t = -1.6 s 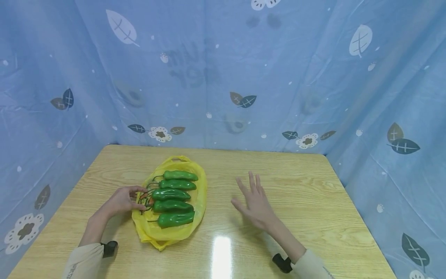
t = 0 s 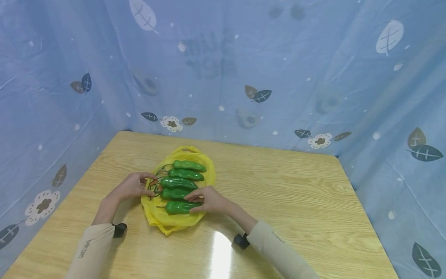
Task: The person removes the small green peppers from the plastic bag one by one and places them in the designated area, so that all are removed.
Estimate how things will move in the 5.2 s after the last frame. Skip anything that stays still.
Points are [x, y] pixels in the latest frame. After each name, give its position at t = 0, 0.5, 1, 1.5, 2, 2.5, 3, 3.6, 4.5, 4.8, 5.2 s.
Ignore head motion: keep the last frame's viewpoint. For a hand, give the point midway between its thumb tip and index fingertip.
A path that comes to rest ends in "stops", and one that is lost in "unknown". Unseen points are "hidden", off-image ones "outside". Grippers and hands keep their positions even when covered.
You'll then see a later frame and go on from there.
green pepper: [182, 208] [182, 208] [184, 207] [187, 197] [205, 188] [239, 182] [263, 185] [275, 193] [269, 195] [268, 192] [267, 186]
right hand: [187, 207] [188, 211] [191, 210] [194, 200] [211, 190] [245, 185] [270, 187] [280, 195] [275, 196] [274, 193] [274, 187]

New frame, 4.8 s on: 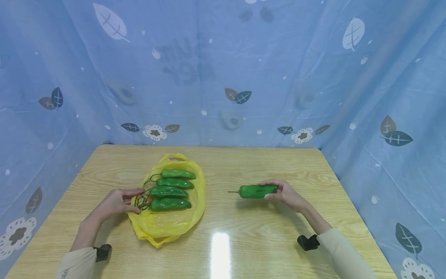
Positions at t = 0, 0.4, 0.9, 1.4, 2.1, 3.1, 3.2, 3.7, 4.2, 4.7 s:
green pepper: [257, 191] [256, 185] [254, 176] [251, 165] [243, 162] [239, 165] stops
right hand: [264, 192] [263, 185] [260, 176] [258, 165] [249, 162] [244, 165] [244, 165] [249, 161] [253, 152] [247, 164]

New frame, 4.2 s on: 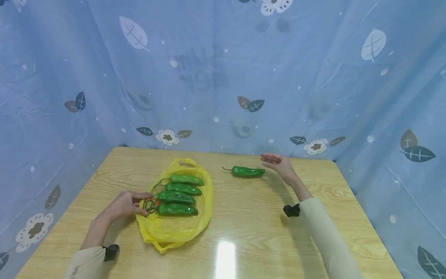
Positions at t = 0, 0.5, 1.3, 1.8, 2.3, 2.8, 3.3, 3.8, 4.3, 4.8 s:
right hand: [264, 160] [257, 172] [250, 194] [245, 212] [231, 217] [213, 214] [195, 210] [188, 213] [184, 213] [185, 216]

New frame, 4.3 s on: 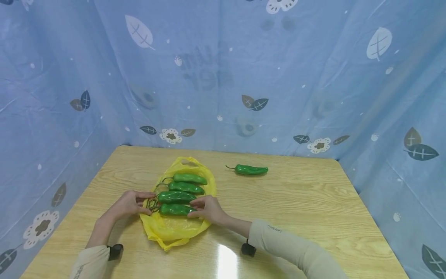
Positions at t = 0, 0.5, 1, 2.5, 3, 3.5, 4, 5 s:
green pepper: [178, 210] [181, 210] [190, 204] [250, 225] [248, 235] [251, 221] [254, 198] [250, 186]
right hand: [189, 211] [190, 215] [201, 205] [266, 228] [265, 239] [266, 224] [267, 201] [260, 188]

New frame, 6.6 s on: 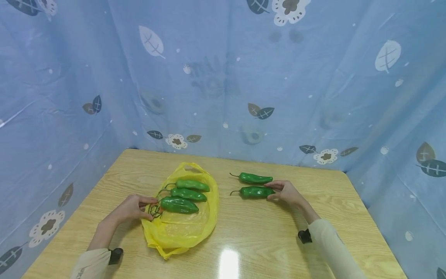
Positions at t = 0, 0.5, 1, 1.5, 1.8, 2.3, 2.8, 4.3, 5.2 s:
right hand: [268, 192] [280, 186] [278, 202] [266, 221] [259, 233] [242, 254] [226, 240] [196, 205] [188, 210]

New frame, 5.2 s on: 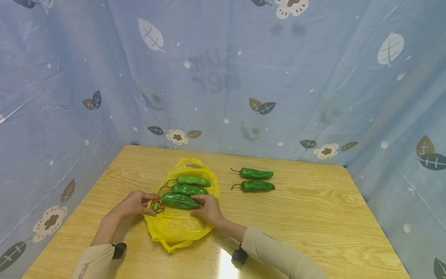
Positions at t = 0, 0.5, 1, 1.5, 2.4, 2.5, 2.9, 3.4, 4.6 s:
large green pepper: [180, 201] [179, 202] [178, 202] [178, 202] [201, 201] [204, 204] [219, 218] [235, 242] [260, 251]
right hand: [190, 206] [190, 206] [186, 203] [185, 204] [210, 204] [214, 206] [231, 220] [249, 243] [274, 250]

